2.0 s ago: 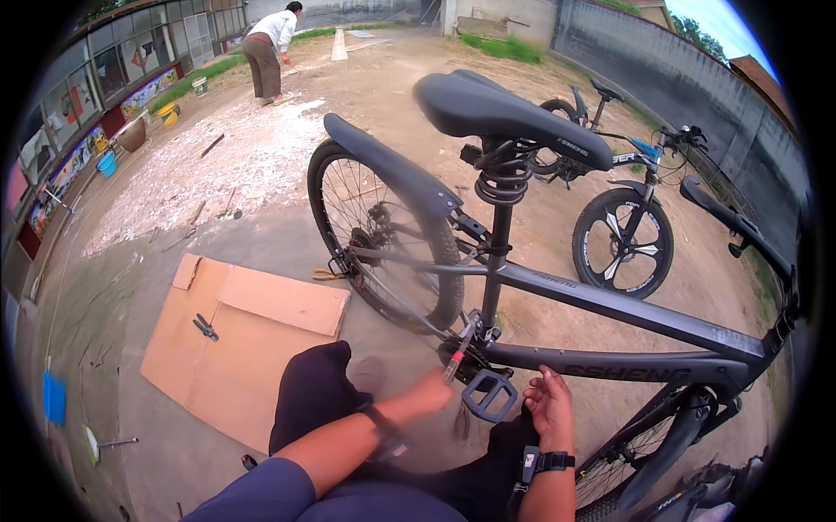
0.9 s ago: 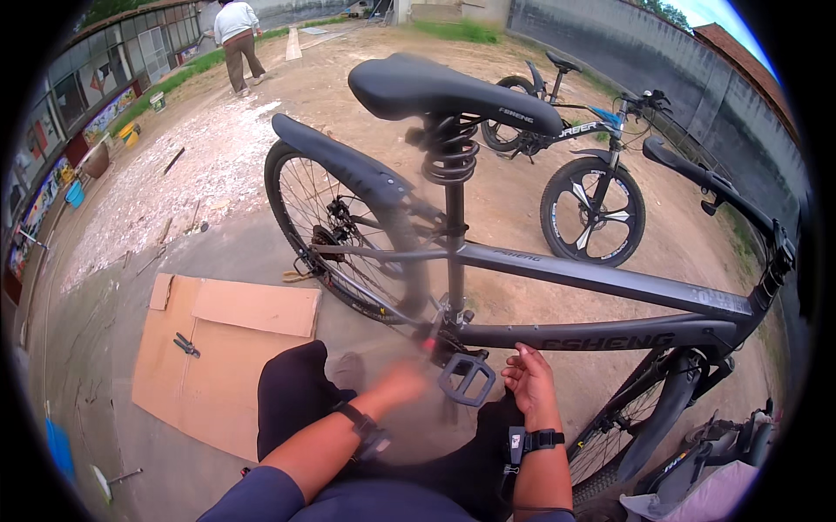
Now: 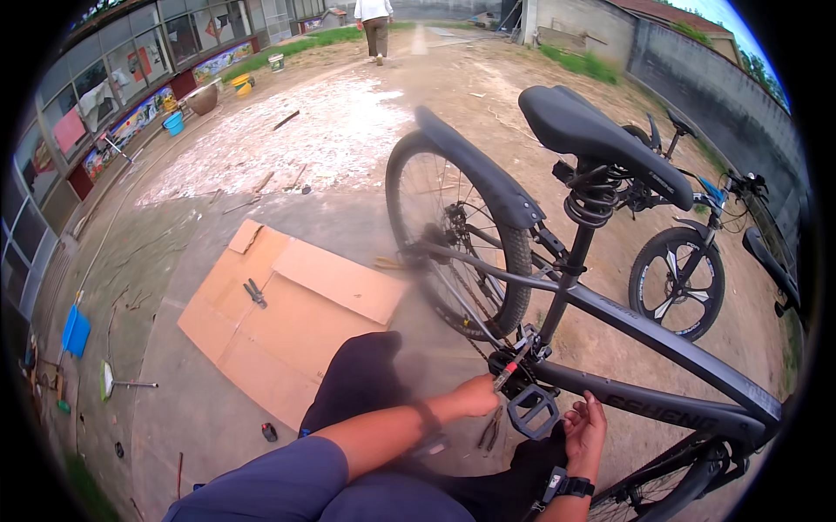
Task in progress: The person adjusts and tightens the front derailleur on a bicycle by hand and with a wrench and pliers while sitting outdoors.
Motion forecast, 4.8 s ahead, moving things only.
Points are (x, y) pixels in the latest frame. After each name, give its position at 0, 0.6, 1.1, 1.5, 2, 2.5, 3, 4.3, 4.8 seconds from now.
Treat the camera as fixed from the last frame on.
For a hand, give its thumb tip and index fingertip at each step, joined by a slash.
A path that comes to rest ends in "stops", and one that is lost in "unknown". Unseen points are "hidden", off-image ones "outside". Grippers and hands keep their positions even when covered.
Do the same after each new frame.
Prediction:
right hand: (595, 397)/(588, 393) (595, 396)/(588, 392) (595, 396)/(589, 392) (595, 397)/(590, 392) (596, 396)/(589, 392) (595, 396)/(589, 392) (560, 387)/(561, 382) (530, 373)/(535, 371) (529, 375)/(535, 373)

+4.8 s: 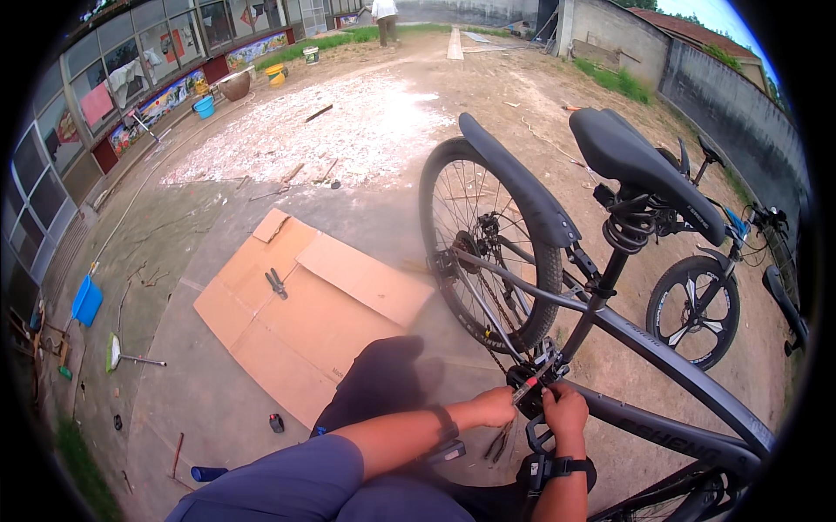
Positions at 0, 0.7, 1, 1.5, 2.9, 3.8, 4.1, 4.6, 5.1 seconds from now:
black bicycle pedal: (539, 432) (539, 436) (538, 436) (542, 425) (540, 424) (541, 418) (544, 415) stops
left hand: (510, 411)/(507, 406) (509, 411)/(511, 403) (510, 411)/(510, 406) (511, 412)/(510, 405) (508, 410)/(511, 402) (504, 409)/(507, 402) (501, 406)/(504, 401) (491, 398)/(494, 395) (495, 398)/(497, 391)
right hand: (546, 391)/(551, 390) (547, 394)/(551, 393) (547, 399)/(555, 394) (524, 440)/(558, 409) (526, 435)/(558, 409) (524, 428)/(564, 398) stops

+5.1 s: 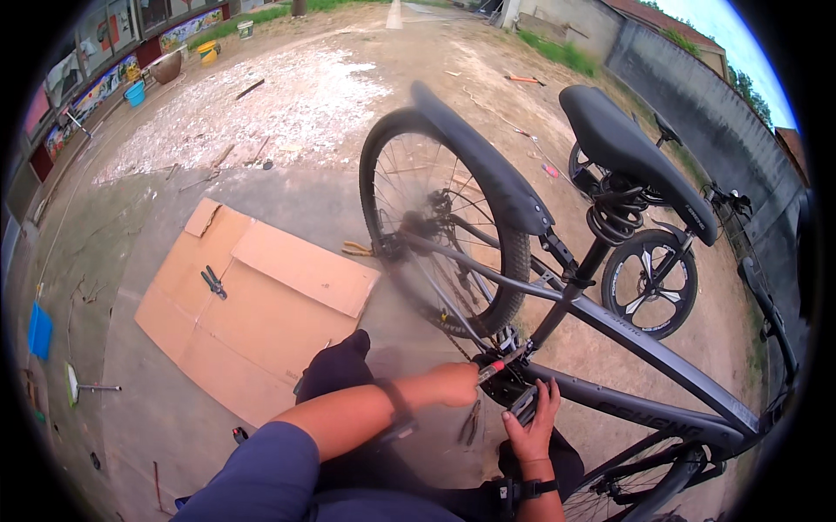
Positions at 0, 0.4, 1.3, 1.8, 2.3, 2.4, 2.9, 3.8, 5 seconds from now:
black bicycle pedal: (524, 403) (525, 403) (517, 387) (515, 385) (514, 384) (514, 384) (515, 384) hidden (514, 383)
right hand: (502, 417)/(539, 383) (502, 416)/(539, 383) (494, 400)/(532, 367) (492, 397)/(531, 365) unknown

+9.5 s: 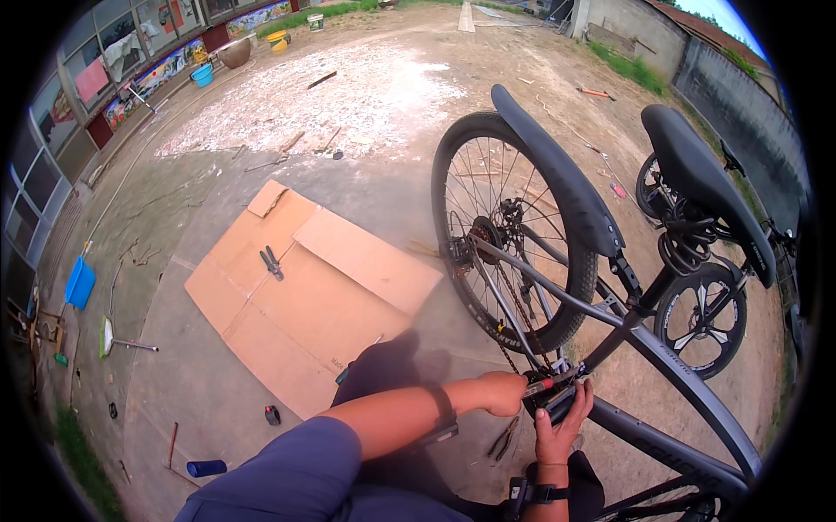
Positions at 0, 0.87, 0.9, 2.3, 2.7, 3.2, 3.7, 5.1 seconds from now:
red-handled screwdriver: (545, 384) (534, 383) (534, 384) (532, 388) (538, 384) (525, 390) (532, 393) (544, 394)
left hand: (508, 402)/(512, 397) (504, 403)/(507, 392) (504, 403)/(506, 393) (505, 414)/(512, 410) (511, 410)/(521, 409) (493, 409)/(503, 404) (505, 420)/(514, 410) (513, 420)/(524, 405)
right hand: (538, 411)/(580, 382) (535, 429)/(580, 397) (537, 429)/(580, 397) (583, 372)/(584, 376) (582, 371)/(582, 376) (572, 375)/(567, 385) (570, 375)/(565, 383) (590, 379)/(586, 387)

